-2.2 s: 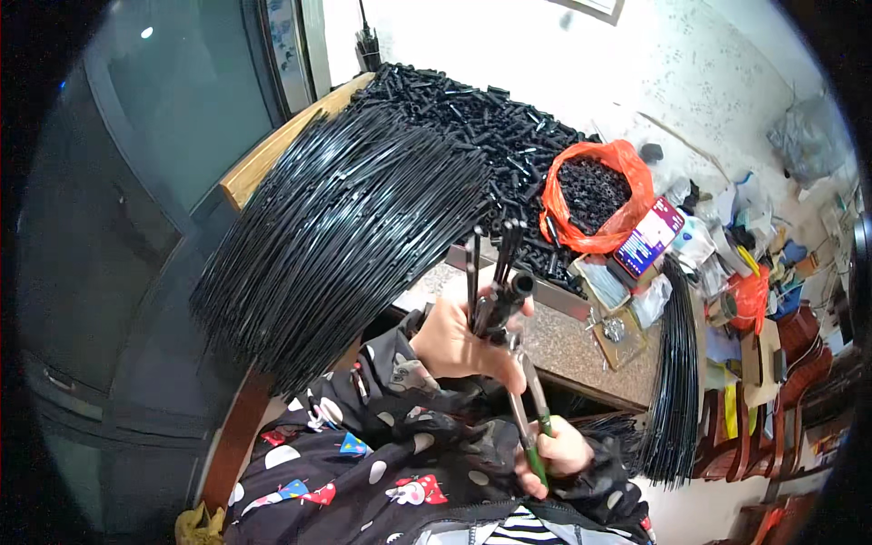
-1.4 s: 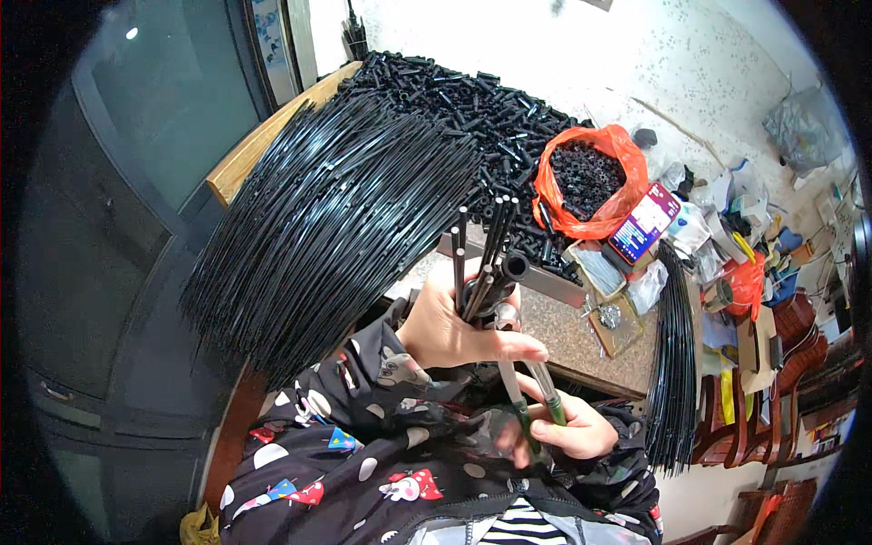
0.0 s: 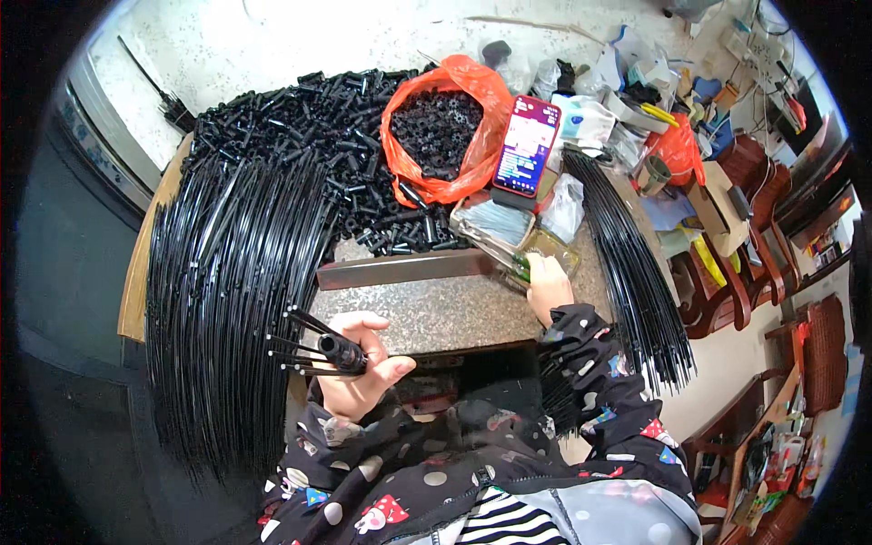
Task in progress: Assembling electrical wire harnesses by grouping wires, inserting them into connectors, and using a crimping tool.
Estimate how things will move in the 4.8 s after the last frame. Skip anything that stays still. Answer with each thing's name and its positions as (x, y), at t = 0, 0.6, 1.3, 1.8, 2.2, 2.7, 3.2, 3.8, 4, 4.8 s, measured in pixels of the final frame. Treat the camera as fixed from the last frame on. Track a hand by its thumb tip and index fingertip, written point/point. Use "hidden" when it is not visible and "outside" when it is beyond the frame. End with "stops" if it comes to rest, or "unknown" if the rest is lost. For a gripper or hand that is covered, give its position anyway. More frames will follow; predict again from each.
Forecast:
green-handled pincers: (501, 255) (571, 226) (611, 303) (568, 302) (560, 304) (506, 308) (443, 416) (452, 397) (454, 393) (497, 305)
bundle of thin black ribs: (324, 350) (410, 366) (490, 429) (433, 378) (440, 374) (360, 370) (329, 363) (336, 356) (306, 371) (289, 390)
left hand: (411, 360)/(378, 323) (462, 391)/(447, 337) (516, 441)/(483, 351) (487, 413)/(448, 327) (488, 418)/(449, 324) (427, 423)/(408, 316) (403, 419)/(381, 382) (413, 403)/(389, 369) (403, 430)/(373, 394) (390, 475)/(354, 322)
right hand: (534, 275)/(530, 260) (525, 273)/(533, 267) (504, 358)/(526, 330) (457, 389)/(472, 370) (454, 390)/(469, 371) (473, 393)/(463, 373) (461, 468)/(423, 424) (478, 446)/(435, 408) (473, 429)/(433, 396) (508, 332)/(523, 312)

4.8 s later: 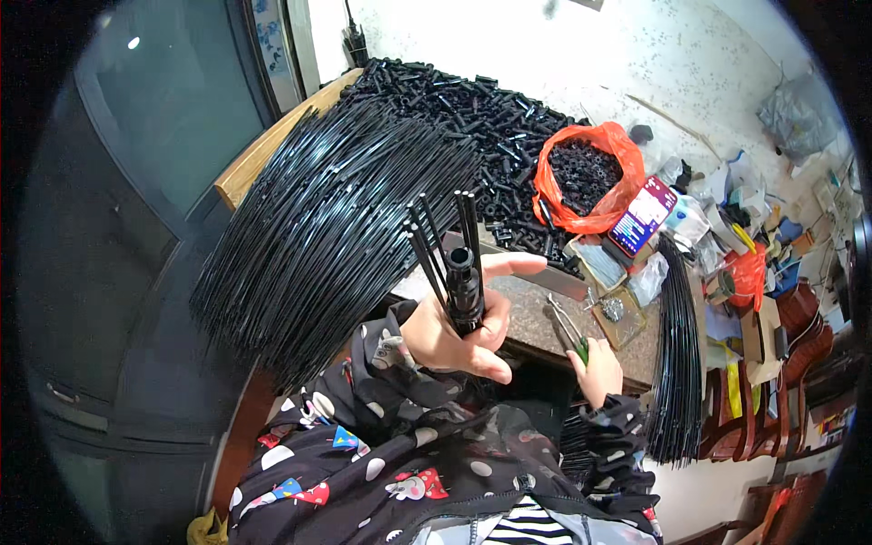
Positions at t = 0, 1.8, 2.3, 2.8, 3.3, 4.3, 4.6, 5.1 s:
bundle of thin black ribs: (455, 279) (538, 354) (604, 331) (607, 335) (528, 359) (546, 352) (560, 347) (547, 357)
black plastic hub cap: hidden hidden hidden (560, 245) (554, 324) (577, 319) (582, 318) (558, 338)
left hand: (507, 382)/(532, 256) (555, 357)/(556, 346) (553, 254)/(549, 251) (557, 238)/(564, 238) (541, 323)/(550, 310) (538, 328)/(544, 314) (562, 330)/(564, 318) (564, 349)/(568, 330)
right hand: (572, 354)/(589, 343) (578, 361)/(576, 349) (644, 324)/(637, 314) (639, 325)/(637, 316) (558, 346)/(564, 333) (575, 338)/(570, 315) (584, 330)/(584, 308) (553, 352)/(571, 332)

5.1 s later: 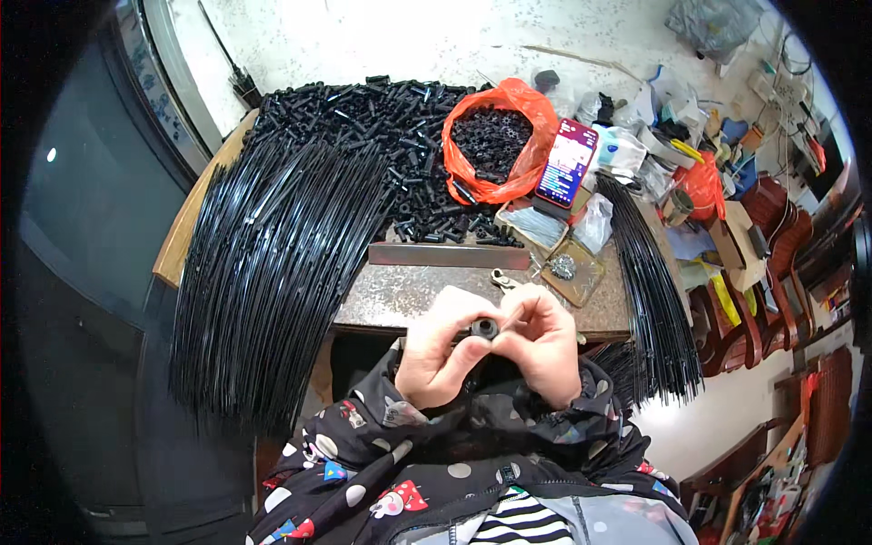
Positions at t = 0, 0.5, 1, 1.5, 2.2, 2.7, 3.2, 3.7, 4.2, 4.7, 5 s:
green-handled pincers: (511, 286) (511, 286) (511, 286) (510, 318) (486, 346) (491, 348) (479, 351) (492, 339) (489, 358) (494, 349) (479, 365)
bundle of thin black ribs: (480, 352) (460, 359) (435, 352) (429, 308) (382, 331) (380, 337) (372, 325) (388, 321) (399, 317) stops
black plastic hub cap: (485, 328) (453, 336) (432, 345) hidden hidden hidden (370, 314) (383, 308) (396, 303) stops
left hand: (489, 341)/(495, 316) (441, 353)/(473, 343) (466, 365)/(467, 355) (427, 276)/(471, 266) (357, 290)/(412, 264) (351, 301)/(400, 265) (409, 312)/(412, 273) (455, 349)/(425, 285) (466, 366)/(431, 284) (458, 351)/(435, 294) (465, 327)/(436, 301)
right hand: (486, 343)/(501, 316) (482, 368)/(499, 322) (513, 373)/(516, 334) (524, 358)/(518, 343) (546, 387)/(542, 362) (548, 386)/(545, 367) (505, 378)/(502, 329) (518, 367)/(515, 320) (506, 392)/(502, 354) (514, 367)/(512, 325) (492, 405)/(464, 374)

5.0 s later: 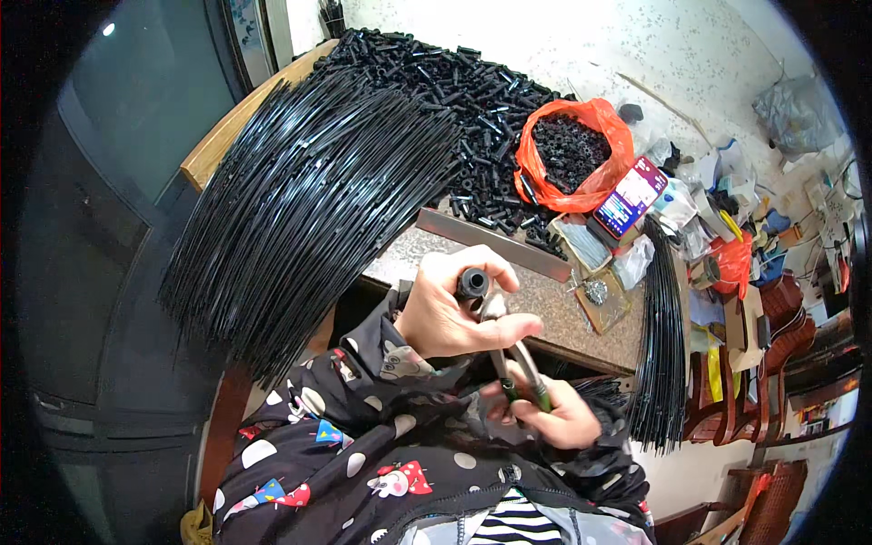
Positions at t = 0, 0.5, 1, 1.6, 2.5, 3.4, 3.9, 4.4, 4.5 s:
green-handled pincers: (514, 364) (508, 371) (592, 280) (609, 269) (644, 319) (520, 372) (522, 358) (519, 363) (526, 340)
bundle of thin black ribs: (470, 296) (487, 303) (481, 292) (487, 297) (521, 342) (476, 307) (476, 304) (463, 308) (463, 305)
black plastic hub cap: (473, 282) (490, 291) (479, 285) (485, 292) (526, 331) (479, 295) (478, 292) (464, 298) (466, 295)
left hand: (531, 324)/(510, 290) (528, 316)/(527, 285) (526, 315)/(519, 262) (530, 319)/(526, 282) (567, 369)/(552, 280) (524, 334)/(524, 284) (518, 315)/(514, 285) (522, 312)/(514, 279) (519, 312)/(517, 273)
right hand: (515, 406)/(494, 369) (488, 413)/(482, 405) (590, 313)/(598, 298) (600, 299)/(610, 290) (550, 338)/(570, 328) (527, 416)/(505, 372) (532, 410)/(521, 357) (511, 402)/(505, 355) (521, 387)/(517, 342)

